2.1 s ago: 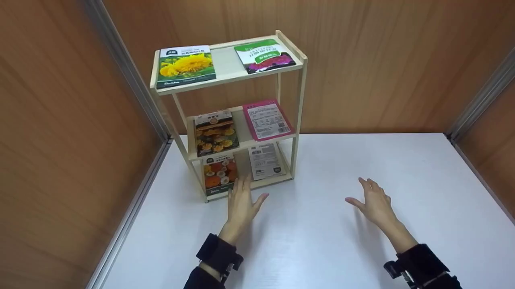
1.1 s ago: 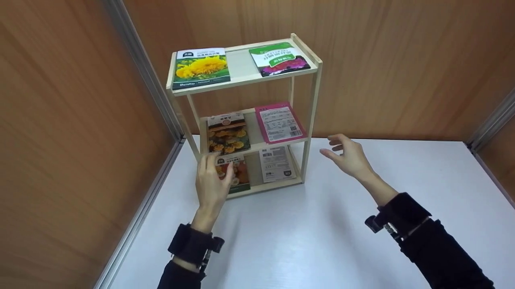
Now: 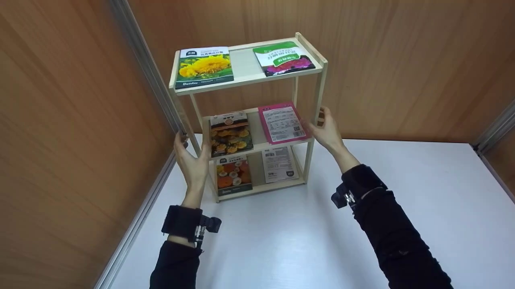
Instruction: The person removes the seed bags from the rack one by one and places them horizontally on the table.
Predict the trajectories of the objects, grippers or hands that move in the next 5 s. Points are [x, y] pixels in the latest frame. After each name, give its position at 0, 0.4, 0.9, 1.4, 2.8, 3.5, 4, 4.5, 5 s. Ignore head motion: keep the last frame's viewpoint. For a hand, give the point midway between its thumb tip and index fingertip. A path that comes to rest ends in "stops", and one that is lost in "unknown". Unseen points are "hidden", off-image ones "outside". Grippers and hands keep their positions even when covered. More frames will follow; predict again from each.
left hand: [189, 137] [191, 137] [191, 137] [192, 138] [189, 137] [190, 138] [190, 138] [190, 138] [199, 159]
right hand: [306, 114] [307, 115] [308, 116] [308, 116] [308, 118] [307, 118] [308, 117] [308, 121] [310, 142]

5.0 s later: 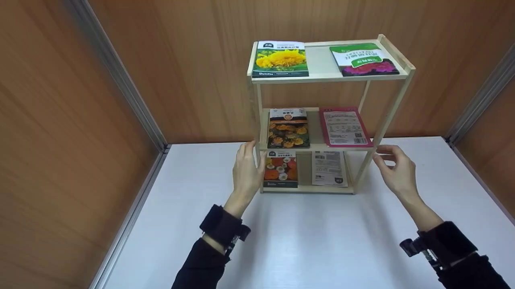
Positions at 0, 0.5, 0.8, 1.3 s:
left hand: [257, 147] [265, 158] [269, 152] [275, 106]
right hand: [373, 151] [353, 158] [343, 143] [321, 84]

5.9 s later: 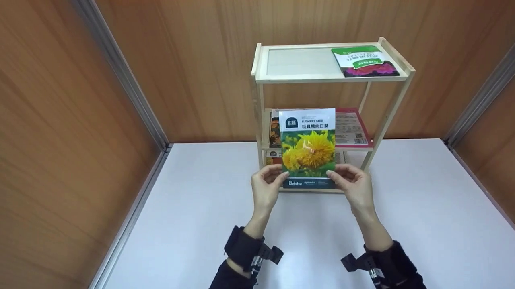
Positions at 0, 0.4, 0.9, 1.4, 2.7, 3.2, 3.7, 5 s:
yellow sunflower seed bag: [307, 149] [307, 174] [301, 197] [283, 213] [228, 217] [217, 219] [216, 220] [222, 224]
left hand: [282, 170] [282, 192] [279, 210] [265, 225] [204, 234] [194, 233] [192, 232] [266, 226]
right hand: [326, 170] [326, 194] [319, 214] [303, 228] [242, 233] [231, 233] [231, 233] [305, 229]

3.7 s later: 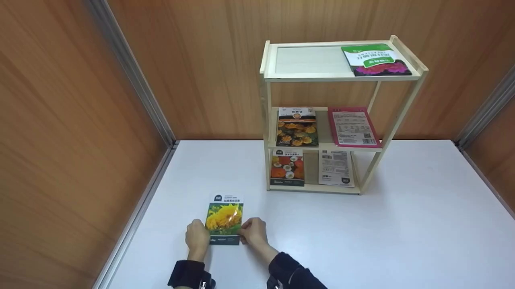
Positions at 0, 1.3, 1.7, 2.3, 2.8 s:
left hand: [197, 229] [272, 225] [294, 219] [318, 184] [343, 141]
right hand: [236, 231] [310, 229] [335, 222] [366, 173] [386, 106]

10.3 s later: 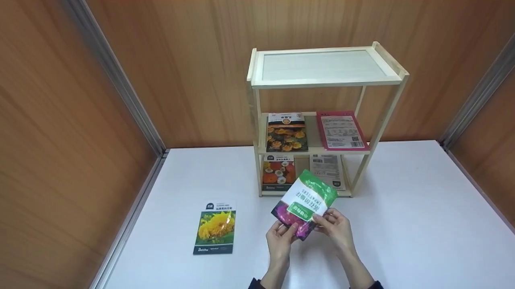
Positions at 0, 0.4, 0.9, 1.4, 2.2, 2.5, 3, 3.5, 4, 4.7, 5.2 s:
green, white and magenta impatiens seed bag: [305, 205] [305, 211] [305, 219] [299, 207] [293, 210] [299, 218] [303, 225] [299, 222] [285, 225] [261, 225] [258, 224]
left hand: [290, 220] [285, 222] [281, 227] [286, 215] [284, 219] [285, 223] [288, 226] [280, 229] [265, 234] [242, 234] [241, 232]
right hand: [313, 214] [325, 209] [325, 220] [318, 216] [310, 220] [317, 223] [319, 231] [311, 234] [295, 241] [271, 239] [268, 239]

